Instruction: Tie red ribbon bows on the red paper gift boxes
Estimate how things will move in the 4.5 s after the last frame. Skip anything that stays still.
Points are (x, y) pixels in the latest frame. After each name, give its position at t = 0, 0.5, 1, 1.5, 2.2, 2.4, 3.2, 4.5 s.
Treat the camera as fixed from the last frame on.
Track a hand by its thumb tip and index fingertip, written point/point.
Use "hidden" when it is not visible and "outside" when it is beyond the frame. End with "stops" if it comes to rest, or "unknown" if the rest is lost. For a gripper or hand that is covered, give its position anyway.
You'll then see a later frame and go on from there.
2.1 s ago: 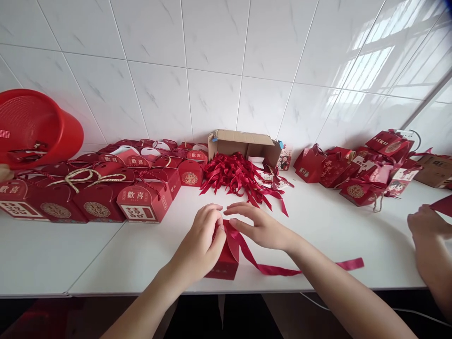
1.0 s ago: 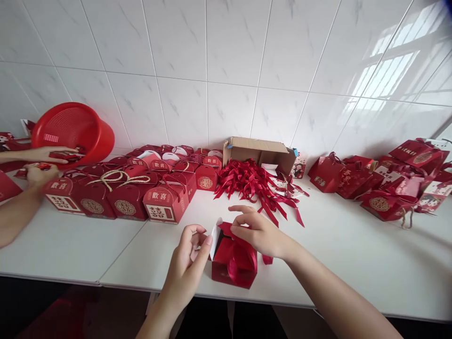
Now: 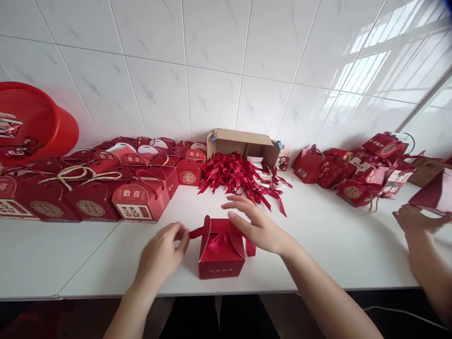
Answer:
red satin ribbon: (219, 241) (215, 231) (213, 227) (211, 229) (214, 235) (215, 235) (219, 229) (222, 184)
left hand: (186, 233)/(183, 242) (186, 270)/(188, 270) (189, 230)/(186, 213) (179, 222)/(176, 226) (174, 235)/(178, 249) (170, 233)/(174, 246) (188, 174)/(195, 175) (235, 180)/(237, 180)
right hand: (230, 216)/(222, 214) (258, 258)/(246, 260) (259, 237)/(262, 230) (267, 230)/(270, 227) (269, 236)/(272, 236) (269, 237)/(273, 239) (266, 174)/(265, 179) (235, 180)/(226, 181)

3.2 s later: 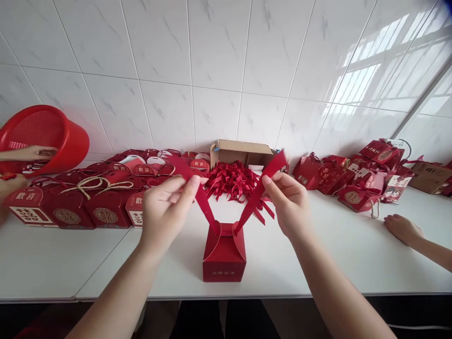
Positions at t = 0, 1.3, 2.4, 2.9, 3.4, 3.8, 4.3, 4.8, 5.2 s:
red satin ribbon: (225, 228) (226, 189) (225, 234) (225, 236) (225, 236) (228, 241) (239, 232) (233, 233) (232, 233)
left hand: (198, 180)/(204, 182) (238, 184)/(239, 185) (157, 234)/(157, 235) (204, 237)/(203, 226) (209, 229)/(200, 247) (209, 238)/(195, 250) (226, 238)/(218, 221) (226, 225)/(220, 215) (215, 231)/(208, 236)
right hand: (264, 179)/(263, 184) (238, 184)/(230, 186) (284, 236)/(284, 244) (249, 226)/(249, 226) (242, 231)/(253, 248) (249, 234)/(259, 245) (257, 229)/(250, 230) (235, 234)/(231, 232) (234, 231)/(229, 238)

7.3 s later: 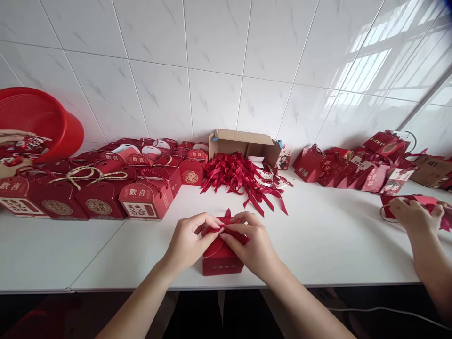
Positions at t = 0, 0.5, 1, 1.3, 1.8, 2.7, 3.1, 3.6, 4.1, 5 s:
dark red gift box with round gold emblem: (222, 252) (222, 252) (223, 256) (223, 262) stops
red satin ribbon: (225, 224) (224, 225) (228, 227) (230, 239) (226, 241) (220, 250) (223, 249) (225, 244) stops
left hand: (216, 229)/(217, 233) (218, 226)/(218, 231) (219, 231)/(226, 224) (220, 233)/(229, 227) (220, 237)/(225, 221) (215, 238)/(222, 217) (216, 238)/(219, 235) (221, 237)/(218, 239) (219, 243)/(216, 237) (228, 232)/(218, 237)
right hand: (225, 233)/(220, 228) (225, 228)/(224, 237) (226, 240)/(221, 238) (233, 243)/(223, 242) (248, 236)/(241, 236) (238, 242)/(219, 246) (236, 247)/(216, 253) (234, 250)/(215, 252) (235, 253)/(217, 254) (244, 242)/(227, 257)

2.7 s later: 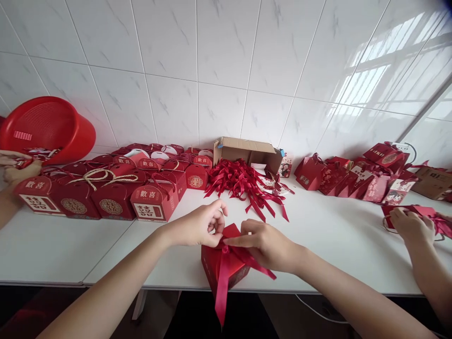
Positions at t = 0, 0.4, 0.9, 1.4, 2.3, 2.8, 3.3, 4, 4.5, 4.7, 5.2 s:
red satin ribbon: (225, 250) (228, 249) (230, 243) (232, 242) (232, 242) (233, 244) (234, 242) (232, 241) stops
left hand: (220, 238)/(227, 219) (221, 238)/(224, 236) (226, 238)/(223, 240) (224, 244)/(221, 238) (233, 233)/(224, 237) (239, 237)/(222, 239) (237, 242)/(231, 240) (238, 235)/(231, 238) (236, 237)/(226, 236) (238, 242)/(227, 239) (233, 239)/(227, 241)
right hand: (242, 243)/(224, 246) (240, 248)/(221, 253) (238, 251)/(220, 253) (238, 254)/(221, 254) (247, 244)/(231, 257) (246, 231)/(253, 228) (248, 226)/(253, 220) (249, 248)/(267, 263) (247, 236)/(251, 235) (240, 233)/(241, 231) (243, 232)/(250, 243)

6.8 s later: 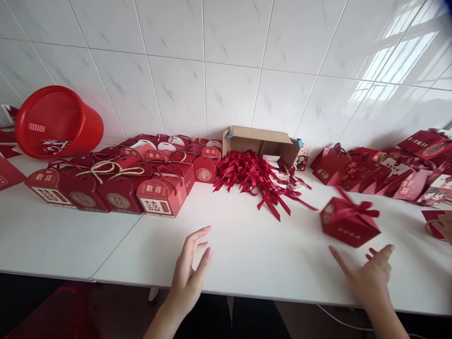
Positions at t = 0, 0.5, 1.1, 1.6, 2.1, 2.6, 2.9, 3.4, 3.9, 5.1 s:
dark red gift box with round gold emblem: (350, 222) (401, 200) stops
red satin ribbon: (355, 208) (411, 186) stops
red gift box with cord handle and double-happiness label: (162, 195) (168, 195) (218, 215) (223, 235) (230, 236) stops
red satin ribbon: hidden hidden hidden hidden (283, 200) (370, 197) (324, 259) (272, 256) (272, 254) (267, 263)
left hand: (208, 247)/(208, 234) (177, 188)/(159, 183) (209, 239)/(216, 220) (216, 238)/(214, 202) (219, 240)/(214, 221) (233, 248)/(230, 225) (223, 235)/(236, 222) (230, 223)/(238, 211) (234, 223)/(238, 214) (230, 217)/(234, 218)
right hand: (325, 245)/(373, 237) (322, 249)/(330, 242) (319, 248)/(317, 242) (264, 218)/(269, 220) (267, 212)/(274, 214) outside/(442, 192) (347, 214)/(330, 215) (268, 225)/(255, 225) (267, 225)/(253, 225) (260, 232)/(248, 231)

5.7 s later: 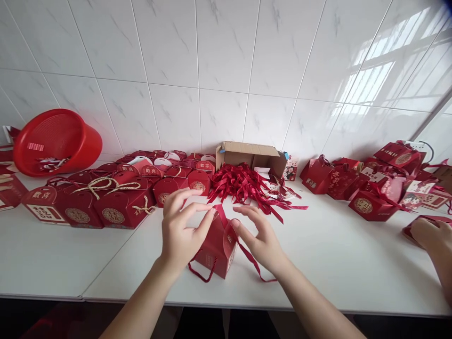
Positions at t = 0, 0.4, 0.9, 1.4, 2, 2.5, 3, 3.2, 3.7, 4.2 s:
red satin ribbon: (239, 243) (254, 220) (224, 246) (224, 259) (225, 261) (224, 262) (223, 237) (222, 226) stops
left hand: (210, 209)/(213, 211) (210, 226)/(209, 217) (201, 228)/(197, 222) (201, 235)/(195, 227) (202, 237)/(199, 219) (203, 238)/(201, 223) unknown
right hand: (234, 223)/(230, 216) (292, 201)/(286, 207) (224, 217)/(225, 227) (218, 230)/(220, 243) (219, 230)/(221, 242) (213, 228)/(214, 240) (253, 230)/(251, 220) (247, 235)/(246, 224) (265, 235)/(264, 232) (261, 233)/(251, 234)

